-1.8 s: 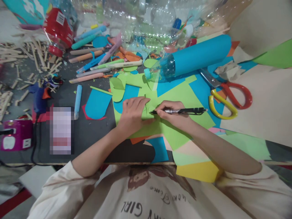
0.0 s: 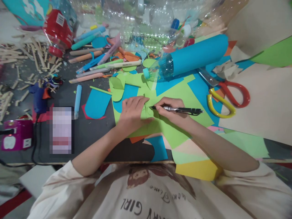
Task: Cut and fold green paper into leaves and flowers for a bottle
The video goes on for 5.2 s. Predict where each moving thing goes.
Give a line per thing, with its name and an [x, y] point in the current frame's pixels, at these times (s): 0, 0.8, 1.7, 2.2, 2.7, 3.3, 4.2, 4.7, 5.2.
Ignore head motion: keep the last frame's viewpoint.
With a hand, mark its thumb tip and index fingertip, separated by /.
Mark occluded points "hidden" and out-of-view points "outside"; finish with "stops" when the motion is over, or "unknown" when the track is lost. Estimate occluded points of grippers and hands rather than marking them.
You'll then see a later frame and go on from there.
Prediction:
black pen: [176, 109] [183, 107] [185, 106] [185, 105] [185, 105] [185, 104] [179, 113] [180, 114] [182, 113]
right hand: [156, 108]/[157, 112] [160, 105]/[163, 111] [163, 106]/[165, 110] [163, 106]/[166, 110] [164, 107]/[166, 110] [164, 108]/[167, 112] [158, 113]/[161, 118] [159, 113]/[162, 119] [161, 113]/[164, 118]

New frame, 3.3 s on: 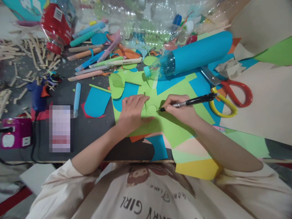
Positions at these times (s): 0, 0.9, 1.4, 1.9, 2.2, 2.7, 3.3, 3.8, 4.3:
black pen: [186, 103] [180, 113] [180, 113] [183, 112] [185, 110] [185, 109] [185, 107] [186, 105] [182, 111]
right hand: [165, 107]/[167, 111] [158, 112]/[161, 117] [160, 112]/[163, 118] [162, 112]/[164, 117] [165, 109]/[166, 113] [165, 107]/[166, 112] [163, 105]/[165, 111] [161, 100]/[160, 101] [156, 106]/[155, 107]

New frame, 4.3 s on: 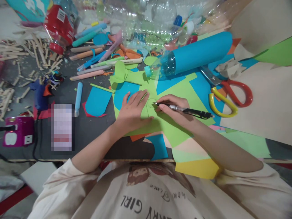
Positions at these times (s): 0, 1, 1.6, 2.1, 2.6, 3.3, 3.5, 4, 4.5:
right hand: [156, 105]/[156, 106] [158, 110]/[159, 113] [156, 112]/[159, 116] [155, 113]/[159, 116] [155, 113]/[159, 117] [156, 117]/[159, 119] [157, 116]/[160, 118] [158, 116]/[161, 119] [156, 117]/[163, 121]

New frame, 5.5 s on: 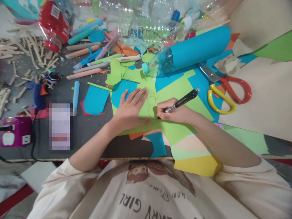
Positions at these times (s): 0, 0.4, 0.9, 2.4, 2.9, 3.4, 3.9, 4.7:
black pen: [178, 105] [189, 98] [185, 102] [190, 98] [185, 102] [186, 101] [187, 100] [188, 102]
right hand: [158, 117]/[164, 119] [162, 99]/[161, 102] [159, 102]/[161, 107] [162, 99]/[162, 103] [159, 103]/[160, 105] [161, 104]/[164, 107] [163, 107]/[166, 110] [163, 110]/[166, 113]

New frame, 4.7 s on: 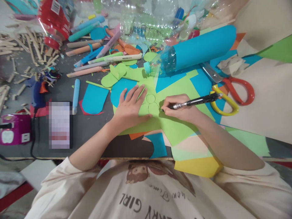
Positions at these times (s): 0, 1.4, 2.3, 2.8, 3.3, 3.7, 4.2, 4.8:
black pen: [190, 103] [186, 107] [197, 95] [191, 99] [188, 101] [187, 102] stops
left hand: [151, 115]/[147, 90] [151, 114]/[146, 91] [152, 117]/[157, 106] [154, 126]/[160, 117] stops
right hand: [164, 110]/[168, 114] [162, 115]/[165, 119] [166, 98]/[168, 104] [164, 105]/[165, 109] [164, 109]/[165, 113] [162, 108]/[164, 112] [161, 106]/[163, 110] [160, 105]/[162, 109]

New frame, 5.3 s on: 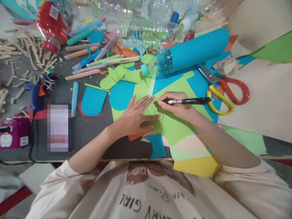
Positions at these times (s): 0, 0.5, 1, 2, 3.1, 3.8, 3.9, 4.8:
black pen: [182, 102] [184, 101] [191, 97] [183, 102] [188, 103] [187, 103] [188, 102] [188, 100]
right hand: [157, 103]/[159, 107] [158, 101]/[159, 104] [162, 93]/[163, 96] [159, 100]/[161, 103] [162, 105]/[166, 108] [161, 105]/[165, 108] [161, 104]/[166, 107] [162, 101]/[166, 105]

